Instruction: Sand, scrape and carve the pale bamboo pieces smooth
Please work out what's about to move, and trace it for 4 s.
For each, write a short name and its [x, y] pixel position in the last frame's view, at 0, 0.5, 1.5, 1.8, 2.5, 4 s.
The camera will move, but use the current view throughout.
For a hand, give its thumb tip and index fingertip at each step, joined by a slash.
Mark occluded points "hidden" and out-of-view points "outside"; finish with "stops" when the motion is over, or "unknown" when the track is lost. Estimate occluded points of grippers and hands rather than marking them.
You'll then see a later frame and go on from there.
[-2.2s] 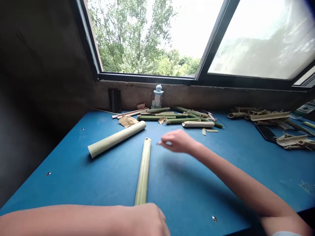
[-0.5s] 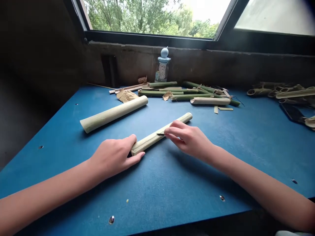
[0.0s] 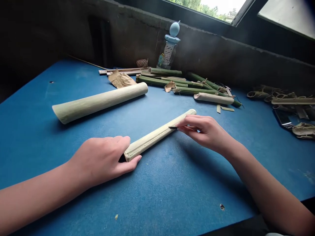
small dark metal blade: [174, 128] [163, 134] [159, 138] [161, 136] [169, 128] [166, 134]
left hand: [135, 156]/[117, 155] [133, 156]/[116, 156] [135, 161]/[115, 164] [135, 161]/[115, 164] stops
right hand: [179, 130]/[175, 132] [180, 133]/[176, 137] [176, 139]/[170, 144] [178, 138]/[171, 143] [179, 133]/[173, 137] [177, 140]/[173, 145]

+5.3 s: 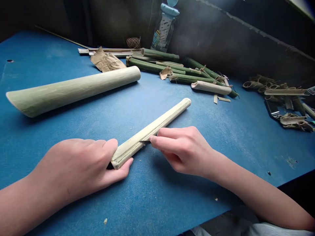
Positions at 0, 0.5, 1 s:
small dark metal blade: [145, 141] [153, 133] [146, 142]

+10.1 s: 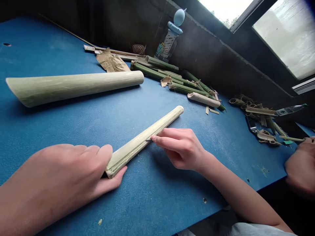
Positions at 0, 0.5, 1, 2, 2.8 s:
small dark metal blade: [149, 140] [135, 152] [147, 143] [143, 145] [147, 137]
right hand: [166, 143]/[153, 144] [151, 158]/[137, 158] [163, 148]/[156, 154] [158, 147]/[152, 154] [160, 151]/[151, 155]

